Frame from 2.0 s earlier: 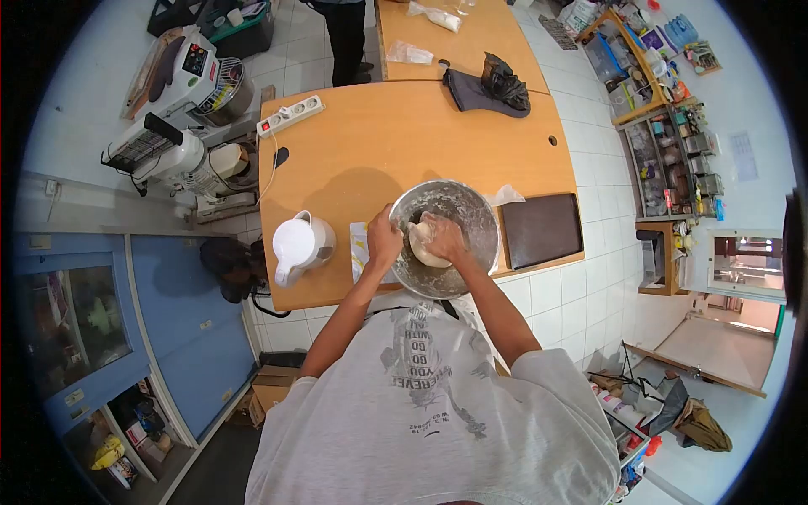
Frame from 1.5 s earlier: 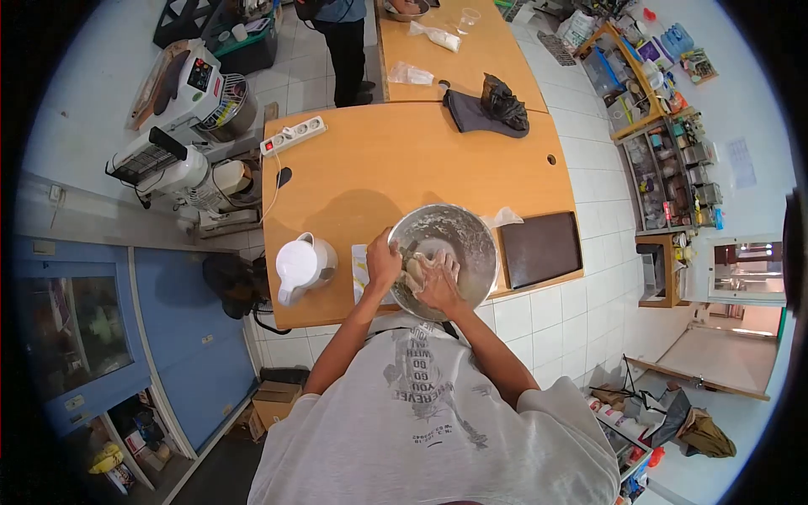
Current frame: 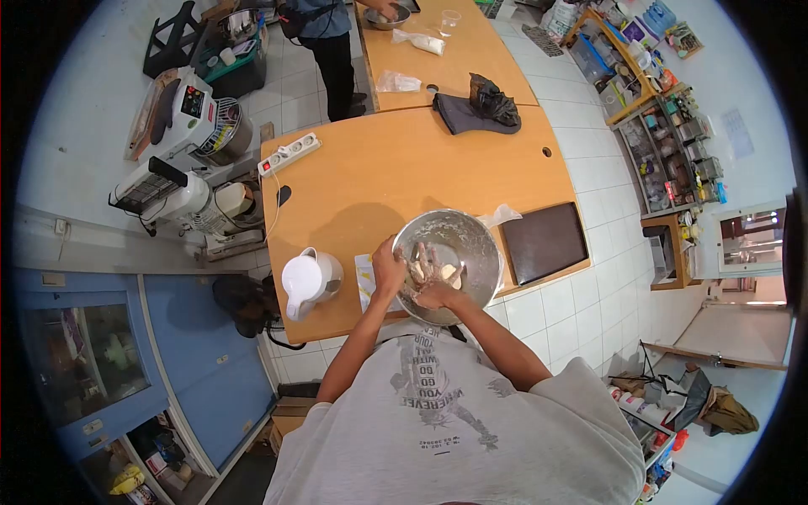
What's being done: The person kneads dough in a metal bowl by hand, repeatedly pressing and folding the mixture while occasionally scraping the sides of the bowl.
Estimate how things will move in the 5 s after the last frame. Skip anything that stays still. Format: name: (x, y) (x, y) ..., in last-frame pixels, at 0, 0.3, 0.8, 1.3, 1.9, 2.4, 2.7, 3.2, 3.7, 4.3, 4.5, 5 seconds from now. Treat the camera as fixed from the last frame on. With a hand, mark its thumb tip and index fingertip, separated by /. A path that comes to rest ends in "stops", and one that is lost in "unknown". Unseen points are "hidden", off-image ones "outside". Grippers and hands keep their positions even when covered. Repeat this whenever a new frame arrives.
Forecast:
lump of dough: (437, 275) (434, 273) (432, 276) (424, 280) (421, 273) (422, 277) (420, 281) (415, 283) (423, 276) stops
right hand: (407, 281)/(408, 255) (403, 269)/(407, 243) (478, 241)/(447, 238) (419, 270)/(426, 258) (406, 270)/(411, 240) (407, 294)/(409, 263) (422, 294)/(414, 269) (404, 287)/(408, 252) (406, 277)/(406, 257) (413, 253)/(424, 252) (406, 282)/(417, 253) (411, 295)/(407, 265)

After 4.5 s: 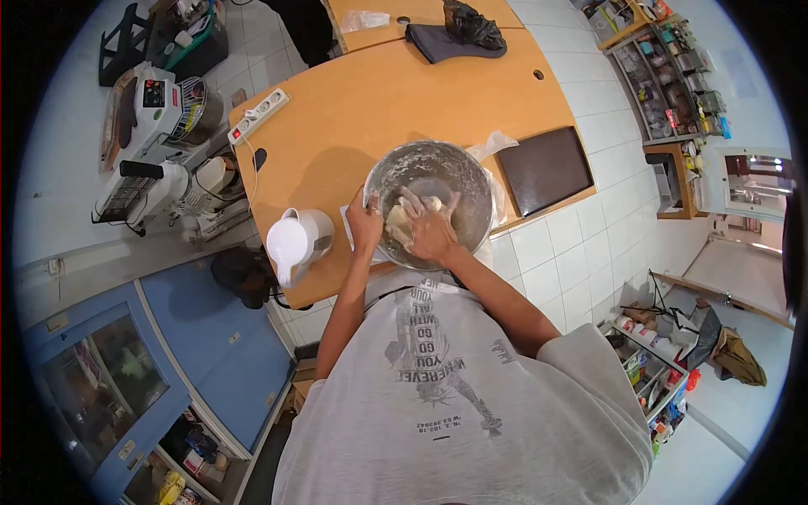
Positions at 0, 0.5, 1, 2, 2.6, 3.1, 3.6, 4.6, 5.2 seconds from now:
right hand: (396, 229)/(404, 195) (401, 243)/(393, 211) (428, 181)/(402, 172) (400, 211)/(414, 199) (400, 237)/(407, 195) (501, 169)/(452, 150) (457, 168)/(408, 166) (400, 218)/(408, 202) (441, 181)/(419, 175)

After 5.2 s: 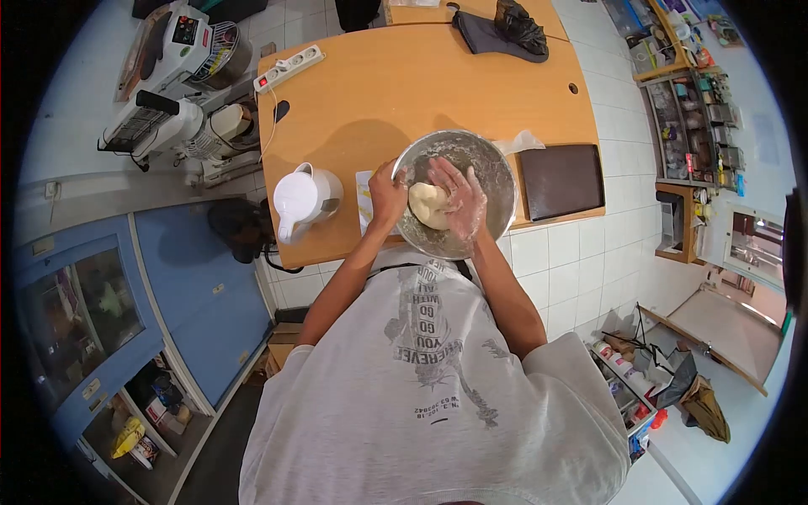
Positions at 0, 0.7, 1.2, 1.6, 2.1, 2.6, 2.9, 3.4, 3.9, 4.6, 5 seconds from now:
right hand: (468, 166)/(445, 156) (501, 164)/(457, 143) (446, 171)/(410, 180) (447, 184)/(414, 197) (407, 218)/(404, 181) (404, 217)/(403, 194) (406, 205)/(410, 183) (410, 215)/(411, 187) (427, 180)/(414, 168) (415, 172)/(423, 173) (492, 159)/(449, 152)

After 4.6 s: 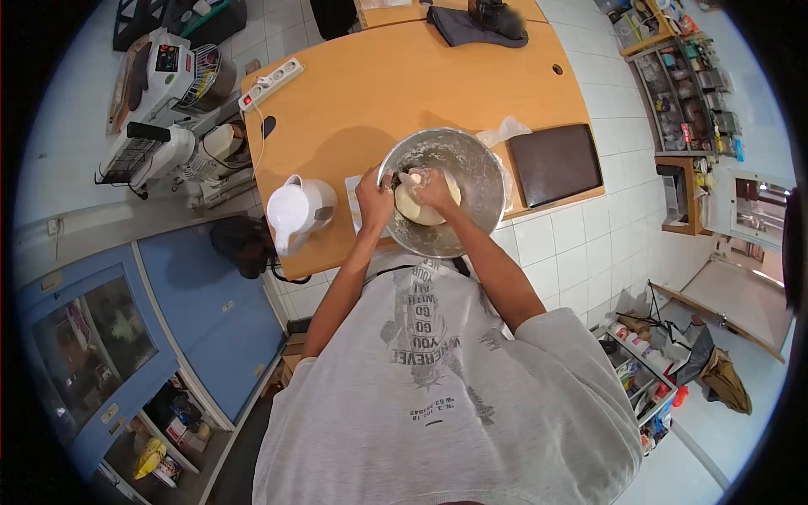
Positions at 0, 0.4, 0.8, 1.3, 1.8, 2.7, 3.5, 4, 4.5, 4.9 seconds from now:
lump of dough: (427, 198) (425, 204) (422, 202) (431, 197) (428, 198) (428, 195) (430, 199) (426, 207) (434, 216) (429, 201)
right hand: (402, 172)/(411, 172) (475, 150)/(433, 148) (475, 146)/(425, 144) (398, 189)/(404, 185) (404, 179)/(410, 181) (399, 203)/(404, 174) (406, 222)/(409, 181) (414, 176)/(423, 161) (411, 231)/(409, 208) (399, 196)/(406, 181)

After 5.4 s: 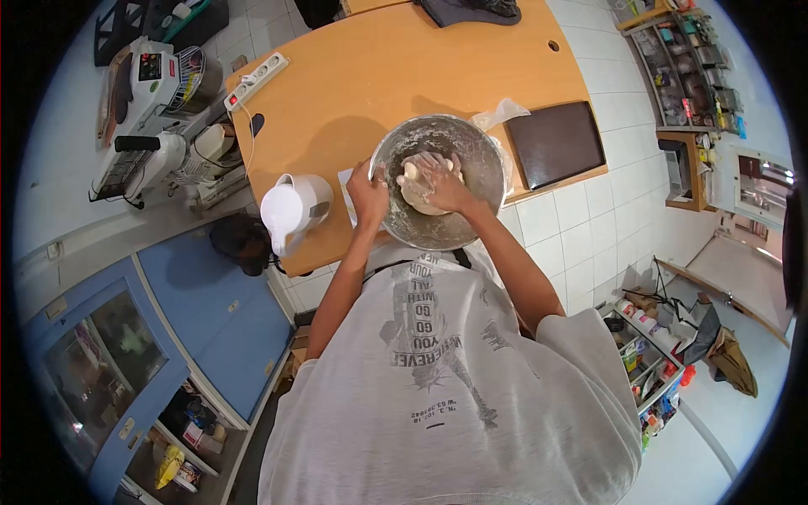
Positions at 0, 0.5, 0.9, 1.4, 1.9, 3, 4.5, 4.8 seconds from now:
lump of dough: (429, 187) (433, 201) (436, 206) (429, 182) (429, 195) (413, 192) (415, 191) (419, 186)
right hand: (406, 181)/(415, 158) (412, 193)/(421, 179) (418, 225)/(421, 196) (400, 168)/(415, 157) (409, 199)/(410, 168) (411, 221)/(405, 181) (504, 125)/(438, 108) (388, 190)/(380, 159)

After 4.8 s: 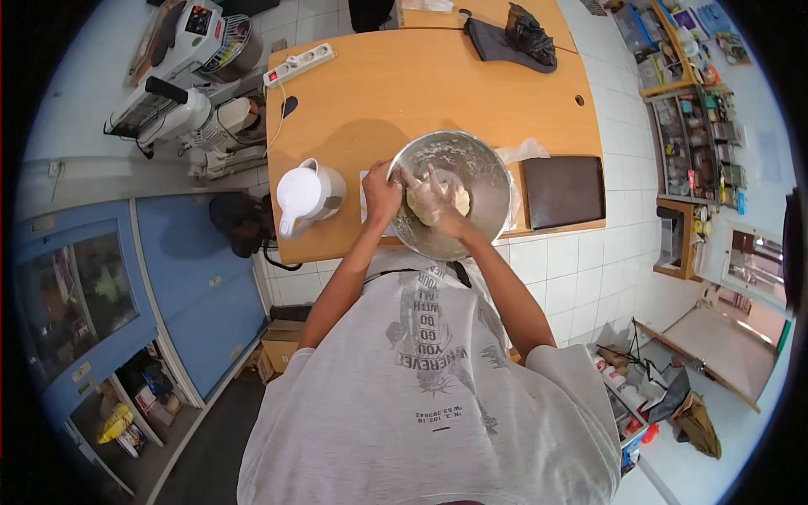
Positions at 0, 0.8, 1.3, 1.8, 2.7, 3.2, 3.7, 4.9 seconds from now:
right hand: (410, 197)/(407, 168) (412, 183)/(423, 182) (415, 214)/(418, 170) (471, 155)/(436, 146) (406, 183)/(418, 183) (412, 184)/(419, 171) (408, 216)/(408, 180) (418, 222)/(421, 202)

